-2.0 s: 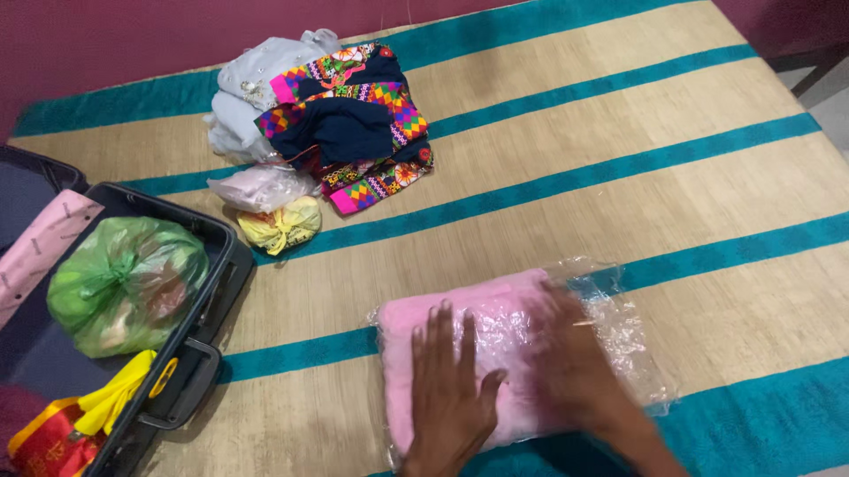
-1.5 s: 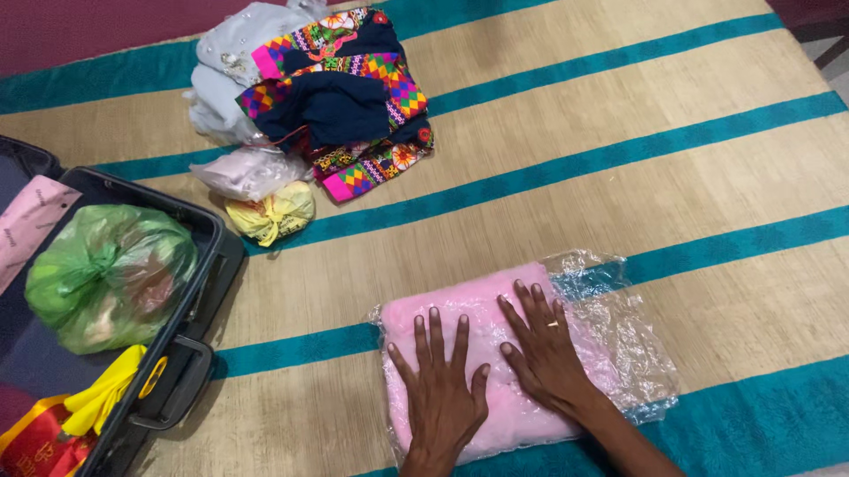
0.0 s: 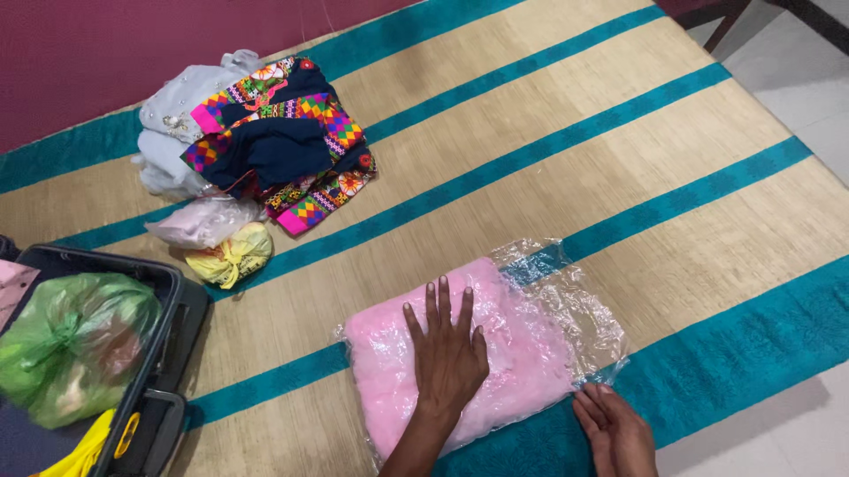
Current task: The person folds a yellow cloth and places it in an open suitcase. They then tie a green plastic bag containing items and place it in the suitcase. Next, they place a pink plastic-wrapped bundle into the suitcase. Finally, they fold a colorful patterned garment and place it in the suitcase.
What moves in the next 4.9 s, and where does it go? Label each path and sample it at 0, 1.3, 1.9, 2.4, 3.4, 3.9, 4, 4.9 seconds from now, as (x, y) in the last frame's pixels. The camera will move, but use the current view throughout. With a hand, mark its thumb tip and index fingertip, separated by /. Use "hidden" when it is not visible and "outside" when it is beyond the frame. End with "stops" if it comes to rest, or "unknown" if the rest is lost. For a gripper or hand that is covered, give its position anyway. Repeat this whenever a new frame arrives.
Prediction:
pink plastic-wrapped bundle: (458, 360) (455, 356) (446, 357) (446, 359) (443, 359) (435, 361) (437, 362) (425, 368)
left hand: (479, 329)/(463, 287) (489, 332)/(487, 287) (538, 266)/(511, 264) (482, 255)/(488, 267) (494, 249)/(478, 233) (492, 288)/(489, 259) (492, 289)/(489, 260) (330, 400)/(281, 382)
right hand: (610, 394)/(598, 386) (565, 352)/(563, 320) (559, 389)/(526, 351) (570, 396)/(532, 356) (575, 406)/(532, 370) (552, 394)/(530, 365) (558, 365)/(534, 358) (490, 334)/(493, 310)

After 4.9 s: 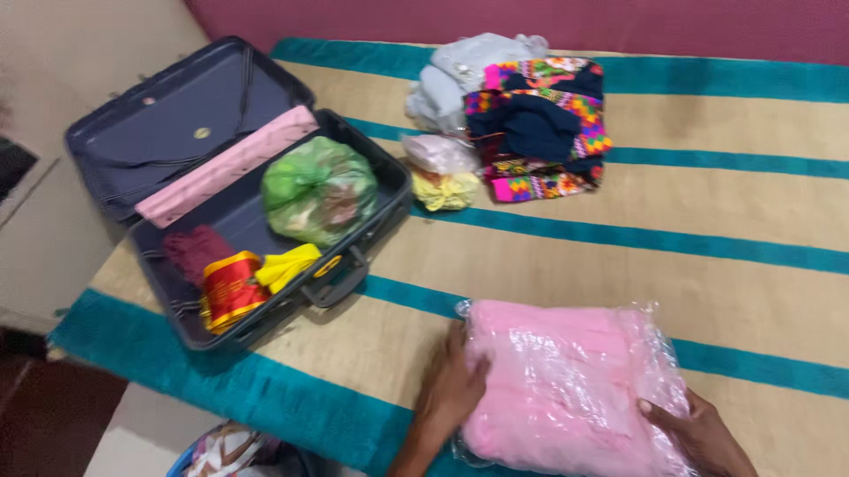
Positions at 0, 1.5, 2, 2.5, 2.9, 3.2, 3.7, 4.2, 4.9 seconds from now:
pink plastic-wrapped bundle: (570, 387) (237, 230) (239, 236) (215, 238) (235, 235) stops
navy patterned blouse with maroon lining: (533, 133) (533, 133) (533, 133) (533, 133) (526, 132) (519, 136) (575, 272) (719, 372) (746, 415)
left hand: (495, 355)/(459, 314) (203, 238)/(170, 214) (224, 237)/(192, 216) (211, 242)/(180, 220) (273, 278)/(255, 261) (394, 337)/(391, 321) (518, 315)/(478, 262) (616, 362)/(606, 321) (514, 450)/(520, 406)
right hand: (643, 402)/(649, 383) (245, 194)/(231, 170) (246, 209)/(235, 185) (252, 209)/(242, 184) (477, 149)/(482, 121) (535, 146)/(536, 131) (614, 179)/(601, 168) outside outside

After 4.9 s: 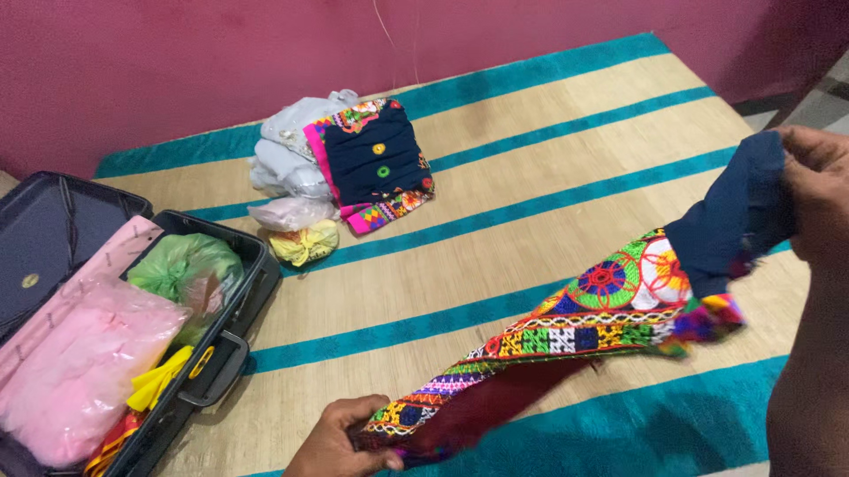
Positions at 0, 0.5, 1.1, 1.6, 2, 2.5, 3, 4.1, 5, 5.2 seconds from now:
navy patterned blouse with maroon lining: (584, 331) (479, 334) (497, 332) (516, 364) (514, 361) (513, 366) (513, 363) (493, 377) stops
left hand: (402, 455)/(402, 412) (397, 391)/(380, 373) (377, 433)/(381, 459) (350, 412)/(354, 437) (386, 391)/(377, 374) (447, 418)/(438, 407) (448, 419)/(442, 407) (415, 430)/(403, 410) (430, 443)/(389, 404) (434, 463)/(411, 421)
right hand: (749, 142)/(735, 153) (554, 242)/(562, 220) (536, 421)/(518, 399) (591, 420)/(567, 403) (602, 416)/(586, 386) (527, 461)/(527, 435) (548, 418)/(550, 406) (557, 402)/(557, 400) (559, 409)/(578, 375) (560, 421)/(574, 397)

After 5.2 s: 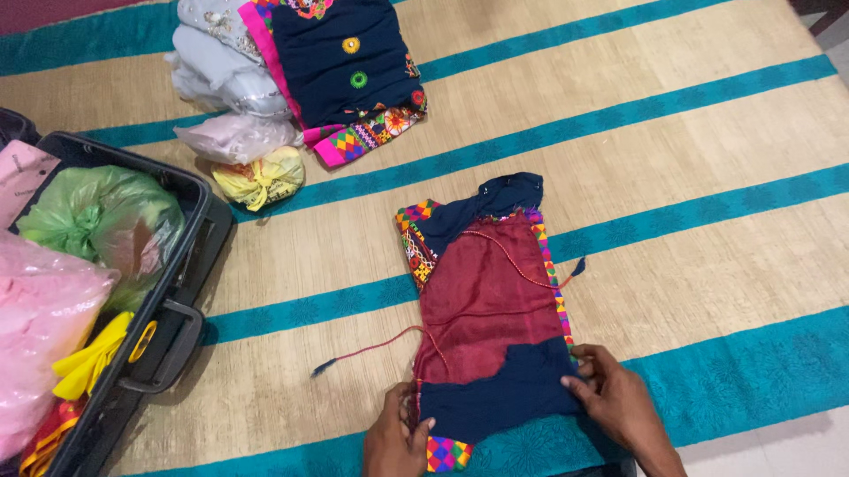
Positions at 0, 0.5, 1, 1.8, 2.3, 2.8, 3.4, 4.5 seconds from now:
left hand: (430, 423)/(404, 381) (442, 313)/(427, 283) (419, 270)/(417, 254) (407, 284)/(410, 266) (405, 279)/(405, 267) (407, 285)/(409, 270) (357, 366)/(351, 349) (523, 307)/(518, 292)
right hand: (564, 379)/(578, 353) (509, 371)/(513, 317) (521, 201)/(519, 166) (543, 252)/(530, 236) (548, 253)/(538, 239) (527, 295)/(531, 280) (545, 279)/(547, 269) (590, 273)/(586, 266)

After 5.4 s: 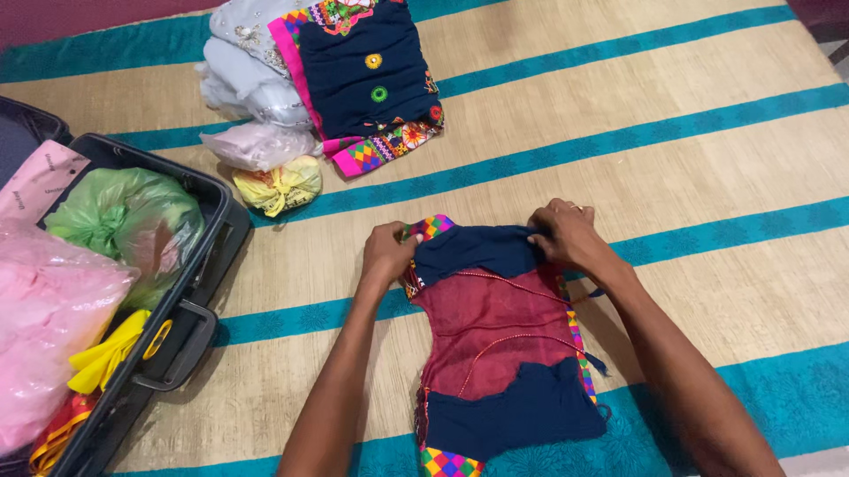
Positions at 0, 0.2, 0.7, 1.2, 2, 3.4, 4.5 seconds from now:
navy patterned blouse with maroon lining: (501, 338) (502, 348) (502, 366) (502, 367) (497, 367) (496, 361) (492, 325)
left hand: (420, 239)/(409, 237) (416, 270)/(412, 261) (414, 365)/(422, 351) (408, 365)/(417, 350) (416, 365)/(425, 343) (425, 365)/(415, 324) (428, 302)/(422, 298)
right hand: (532, 242)/(533, 228) (548, 263)/(547, 247) (575, 341)/(556, 321) (573, 346)/(559, 331) (579, 341)/(559, 318) (549, 366)/(551, 314) (550, 317)/(553, 297)

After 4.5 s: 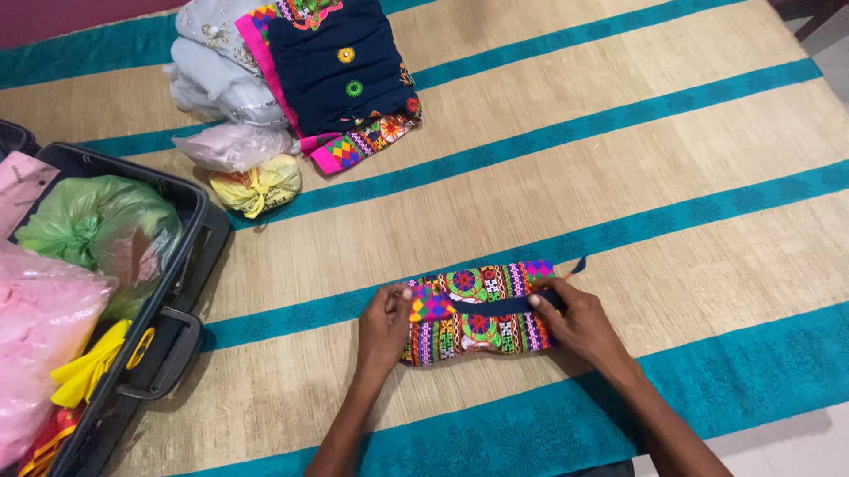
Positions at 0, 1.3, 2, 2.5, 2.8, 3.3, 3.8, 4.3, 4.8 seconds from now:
navy patterned blouse with maroon lining: (478, 313) (484, 311) (481, 311) (483, 313) (482, 314) (505, 319) (470, 316) (462, 316) (454, 312)
left hand: (412, 293)/(407, 290) (469, 320)/(451, 276) (465, 329)/(425, 284) (543, 358)/(500, 302) (547, 359)/(503, 304) (539, 363)/(524, 322) (473, 336)/(475, 323) (435, 343)/(451, 330) (492, 372)/(460, 324)
right hand: (534, 302)/(537, 282) (476, 324)/(473, 281) (529, 281)/(545, 246) (526, 300)/(541, 271) (527, 294)/(542, 275) (540, 298)/(536, 288) (522, 290)/(515, 271) (460, 328)/(460, 283) (455, 336)/(454, 284)

